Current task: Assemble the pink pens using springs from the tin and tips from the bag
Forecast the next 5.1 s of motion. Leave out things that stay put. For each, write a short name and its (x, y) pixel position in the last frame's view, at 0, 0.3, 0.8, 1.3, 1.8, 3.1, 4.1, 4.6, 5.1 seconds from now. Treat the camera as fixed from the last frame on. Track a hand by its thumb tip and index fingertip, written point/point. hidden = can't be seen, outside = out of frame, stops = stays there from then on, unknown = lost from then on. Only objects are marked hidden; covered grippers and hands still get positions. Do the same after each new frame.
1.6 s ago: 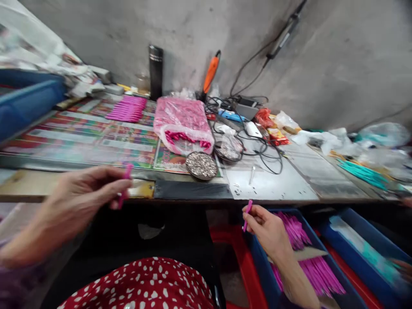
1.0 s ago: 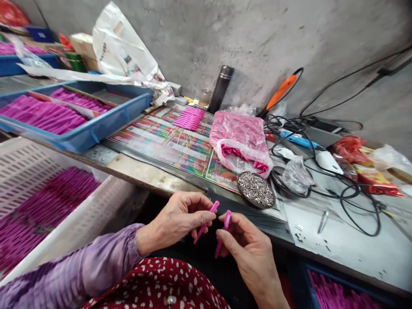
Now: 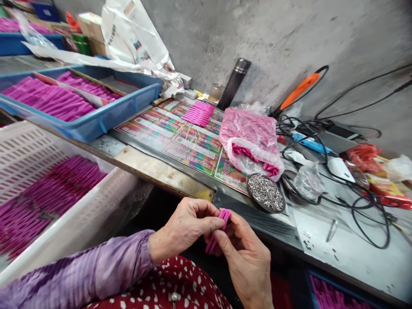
pink plastic pen body half: (214, 231) (214, 231) (217, 225) (242, 182) (240, 172) (235, 187) (229, 217) (254, 173) (241, 183)
pink plastic pen body half: (220, 233) (220, 232) (221, 226) (246, 184) (244, 174) (239, 189) (232, 220) (257, 176) (245, 185)
left hand: (231, 222)/(222, 225) (232, 220)/(222, 225) (235, 213)/(224, 219) (266, 173)/(248, 177) (261, 163)/(246, 167) (254, 184)/(243, 186) (254, 215)/(238, 214) (278, 171)/(265, 171) (261, 182)/(250, 182)
right hand: (215, 228)/(217, 212) (214, 227)/(216, 211) (217, 220)/(218, 202) (237, 177)/(236, 168) (235, 167)/(234, 160) (232, 185)/(234, 174) (245, 205)/(239, 203) (269, 160)/(262, 154) (236, 185)/(239, 172)

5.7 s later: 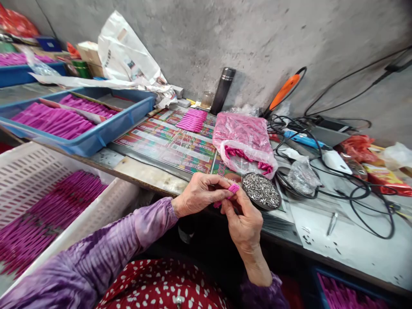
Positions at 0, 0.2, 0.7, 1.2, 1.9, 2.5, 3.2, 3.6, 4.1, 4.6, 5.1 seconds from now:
pink plastic pen body half: (229, 192) (228, 191) (235, 172) (224, 204) (228, 199) (215, 197) (219, 200) (220, 201) (223, 201) (220, 201) (218, 200)
pink plastic pen body half: (231, 194) (231, 193) (239, 174) (227, 207) (230, 201) (216, 198) (220, 201) (221, 203) (225, 203) (221, 203) (219, 202)
left hand: (238, 193)/(235, 193) (239, 195)/(235, 195) (254, 167)/(244, 172) (245, 201)/(234, 201) (232, 204)/(234, 205) (219, 200)/(222, 201) (218, 205)/(223, 202) (226, 204)/(224, 204) (226, 206)/(224, 207) (221, 203)/(223, 202) (219, 202)/(222, 204)
right hand: (224, 198)/(227, 182) (224, 198)/(227, 183) (231, 173)/(231, 163) (239, 193)/(234, 187) (237, 198)/(235, 199) (233, 162)/(229, 156) (227, 153)/(227, 146) (224, 144)/(224, 138) unknown

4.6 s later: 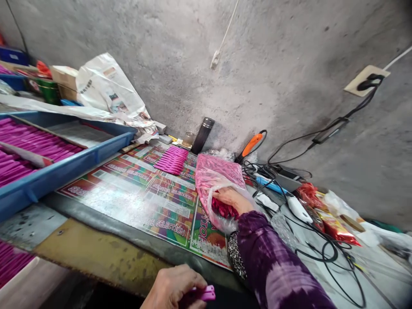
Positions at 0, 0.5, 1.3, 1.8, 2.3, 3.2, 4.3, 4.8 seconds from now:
pink plastic pen body half: (203, 294) (200, 290) (199, 291) (195, 286) (192, 289) outside outside outside
pink plastic pen body half: (203, 297) (201, 294) (200, 295) (196, 290) (192, 293) outside outside outside
plastic bag of pink tips: (221, 186) (223, 190) (224, 193) (224, 191) (225, 192) (227, 196) stops
left hand: (203, 298)/(207, 295) (200, 294)/(205, 298) (201, 294)/(208, 297) (197, 293)/(203, 297) (195, 291)/(200, 295) outside outside outside
right hand: (206, 191)/(205, 184) (226, 206)/(220, 197) (242, 223)/(237, 220) (239, 218)/(237, 219) (250, 228)/(243, 226) outside outside outside

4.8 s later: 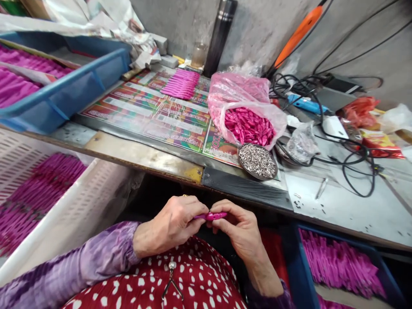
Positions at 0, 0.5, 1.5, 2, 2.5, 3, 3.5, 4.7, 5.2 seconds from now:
pink plastic pen body half: (201, 216) (196, 220) (198, 224) (197, 221) (206, 203) (203, 194) (204, 196) (206, 206) (208, 210)
pink plastic pen body half: (202, 218) (196, 221) (199, 226) (198, 222) (206, 205) (204, 196) (204, 197) (207, 208) (209, 212)
shiny pink pen tip: (217, 215) (211, 219) (208, 225) (209, 221) (217, 204) (216, 194) (216, 196) (217, 206) (214, 209)
left hand: (202, 217)/(208, 220) (203, 220)/(203, 221) (200, 223)/(201, 225) (199, 220)/(201, 222) (204, 203)/(209, 206) (203, 192)/(207, 195) (204, 195)/(208, 197) (205, 206)/(207, 207) (209, 207)/(206, 213)
right hand: (211, 220)/(211, 215) (206, 221)/(205, 217) (204, 226)/(201, 224) (204, 224)/(202, 220) (248, 194)/(245, 190) (256, 177)/(258, 171) (256, 175)/(255, 175) (231, 199)/(231, 203) (220, 206)/(219, 210)

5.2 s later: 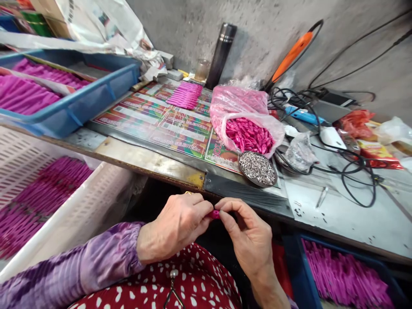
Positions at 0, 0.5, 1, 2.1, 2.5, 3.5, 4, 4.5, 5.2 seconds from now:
pink plastic pen body half: (210, 215) hidden hidden hidden hidden (209, 204) (209, 205) (204, 208) (208, 214)
pink plastic pen body half: (210, 216) hidden hidden hidden hidden (210, 206) (210, 207) (205, 210) (209, 216)
shiny pink pen tip: (216, 214) (214, 213) (214, 210) (219, 212) (220, 213) (218, 205) (217, 206) (217, 210) (215, 214)
left hand: (211, 212)/(208, 218) (208, 213)/(204, 222) (207, 212)/(206, 220) (212, 216)/(212, 222) (213, 213)/(216, 217) (205, 203)/(209, 206) (205, 205)/(208, 208) (206, 211)/(210, 211) (209, 214)/(211, 218)
right hand: (222, 210)/(220, 214) (220, 213)/(215, 216) (217, 218)/(211, 215) (215, 210)/(209, 220) (227, 207)/(220, 209) (260, 182)/(256, 182) (259, 181)/(254, 184) (257, 185)/(255, 188) (221, 212)/(219, 219)

